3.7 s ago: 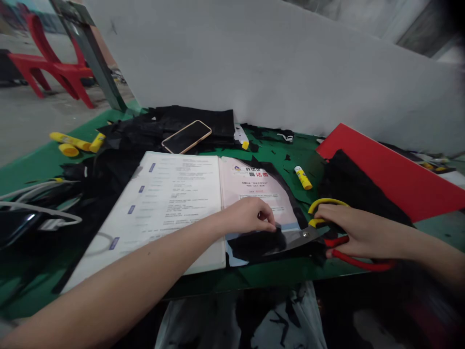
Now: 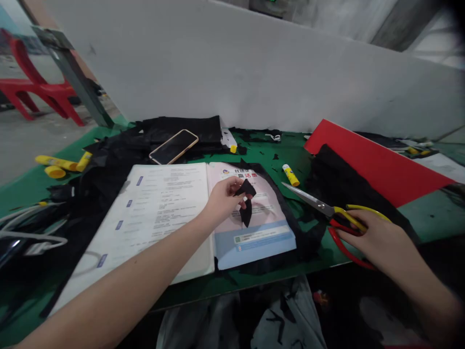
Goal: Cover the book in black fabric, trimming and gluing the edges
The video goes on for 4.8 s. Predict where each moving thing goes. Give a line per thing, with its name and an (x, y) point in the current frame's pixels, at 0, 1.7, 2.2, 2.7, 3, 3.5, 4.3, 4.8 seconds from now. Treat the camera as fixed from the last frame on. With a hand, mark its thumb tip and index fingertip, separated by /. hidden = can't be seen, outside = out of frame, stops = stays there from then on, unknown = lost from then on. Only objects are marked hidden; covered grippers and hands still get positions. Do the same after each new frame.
yellow glue stick: (291, 175) (294, 173) (314, 199) (346, 262) (420, 286) (420, 296) (417, 295) (416, 296)
left hand: (246, 195)/(248, 191) (286, 295)/(307, 282) (279, 253)/(283, 244) (324, 245)/(324, 251) (365, 298)/(379, 302) (397, 282)/(401, 266) (374, 272)/(382, 276) (387, 278)/(389, 278)
right hand: (340, 227)/(346, 215) (295, 172)/(298, 167) (318, 213)/(310, 205) (355, 285)/(345, 269) (421, 306)/(406, 291) (427, 313)/(421, 287) stops

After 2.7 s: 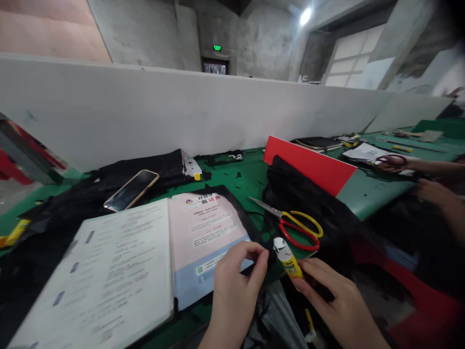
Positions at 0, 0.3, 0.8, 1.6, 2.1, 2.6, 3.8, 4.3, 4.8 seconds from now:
yellow glue stick: (288, 261) (344, 262) (345, 271) (343, 271) (343, 272) (349, 267) (345, 273) (364, 269) (333, 257)
left hand: (263, 252)/(265, 257) (313, 289)/(324, 289) (317, 266)/(317, 251) (305, 263)/(311, 264) (312, 265)/(315, 264) (307, 269)/(313, 280) (308, 267)/(312, 264) (316, 286)/(324, 293) (363, 347)/(358, 319)
right hand: (298, 280)/(291, 268) (349, 280)/(341, 270) (354, 285)/(346, 263) (356, 286)/(347, 263) (356, 287)/(347, 264) (359, 283)/(352, 262) (362, 287)/(354, 266) (373, 284)/(370, 263) unknown

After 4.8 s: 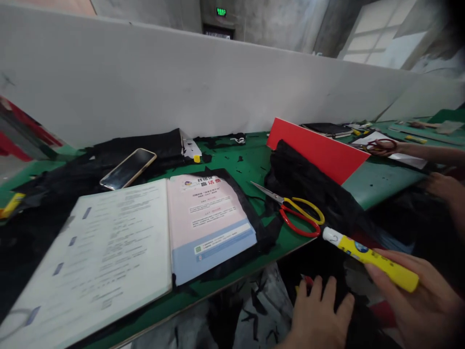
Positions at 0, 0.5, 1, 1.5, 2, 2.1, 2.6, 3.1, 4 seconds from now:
yellow glue stick: (338, 243) (306, 229) (274, 211) (265, 228) (285, 229) (281, 221) (270, 235) (261, 236) (211, 259)
left hand: (352, 324)/(350, 299) (252, 273)/(260, 261) (250, 215)/(258, 202) (251, 227)/(259, 211) (251, 227)/(259, 211) unknown

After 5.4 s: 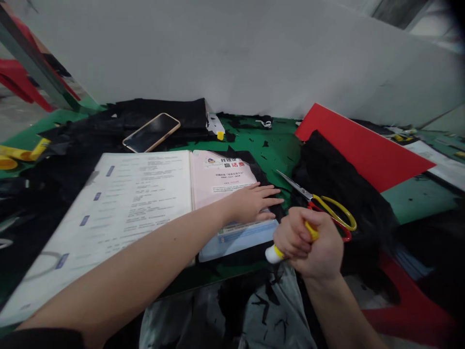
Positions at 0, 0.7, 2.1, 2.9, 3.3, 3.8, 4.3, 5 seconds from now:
yellow glue stick: (292, 243) (296, 246) (285, 250) (245, 250) (250, 255) (289, 243) (354, 208) (315, 183)
left hand: (274, 217)/(284, 202) (275, 219)/(284, 202) (275, 217)/(285, 202) (273, 216)/(284, 202) (274, 216)/(283, 201) (274, 217)/(284, 202) (276, 216)/(286, 200) (263, 199)/(271, 194)
right hand: (296, 212)/(306, 242) (306, 217)/(313, 247) (291, 222)/(297, 252) (254, 218)/(261, 249) (255, 225)/(263, 251) (285, 214)/(297, 235) (359, 192)/(357, 186) (317, 189)/(318, 182)

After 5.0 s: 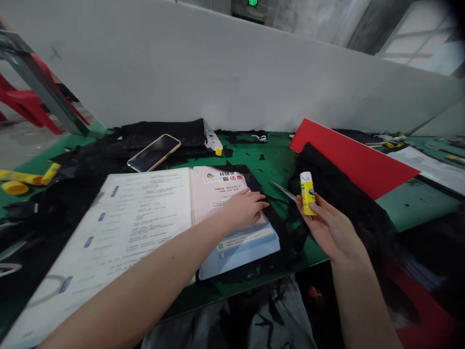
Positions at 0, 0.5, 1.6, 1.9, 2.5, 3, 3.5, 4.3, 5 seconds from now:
yellow glue stick: (308, 195) (305, 193) (293, 204) stops
left hand: (261, 211)/(268, 206) (259, 211)/(266, 208) (266, 214)/(268, 208) (270, 218)/(275, 218) (274, 214)/(275, 216) (278, 220)/(271, 218) (275, 228)/(271, 223) (273, 223)/(276, 222) (261, 252)/(257, 252)
right hand: (310, 201)/(312, 193) (296, 201)/(305, 186) (302, 262)/(295, 253) (305, 249)/(301, 242) (278, 230)/(290, 235) (289, 228)/(293, 232) (308, 256)/(301, 242) (303, 252)/(296, 248) (289, 232)/(288, 235)

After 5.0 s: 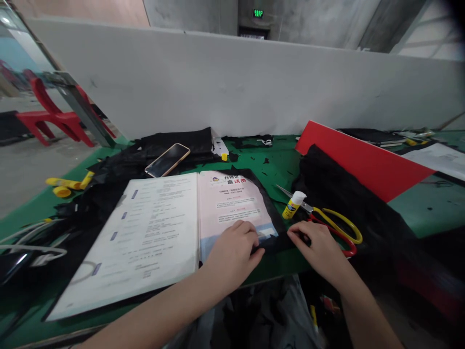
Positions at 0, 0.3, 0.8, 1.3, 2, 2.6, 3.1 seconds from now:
small black fabric scrap: (294, 237) (294, 237) (298, 236) (307, 241) (319, 247) (312, 246) hidden
left hand: (261, 251)/(257, 251) (257, 247)/(254, 251) (252, 247)/(258, 232) (284, 285)/(277, 251) (282, 283)/(276, 251) (279, 285)/(279, 250) (248, 291)/(249, 263)
right hand: (290, 233)/(289, 236) (302, 240)/(298, 232) (278, 272)/(273, 247) (303, 256)/(295, 236) (332, 242)/(326, 246) (284, 267)/(274, 243) (271, 264)/(273, 242)

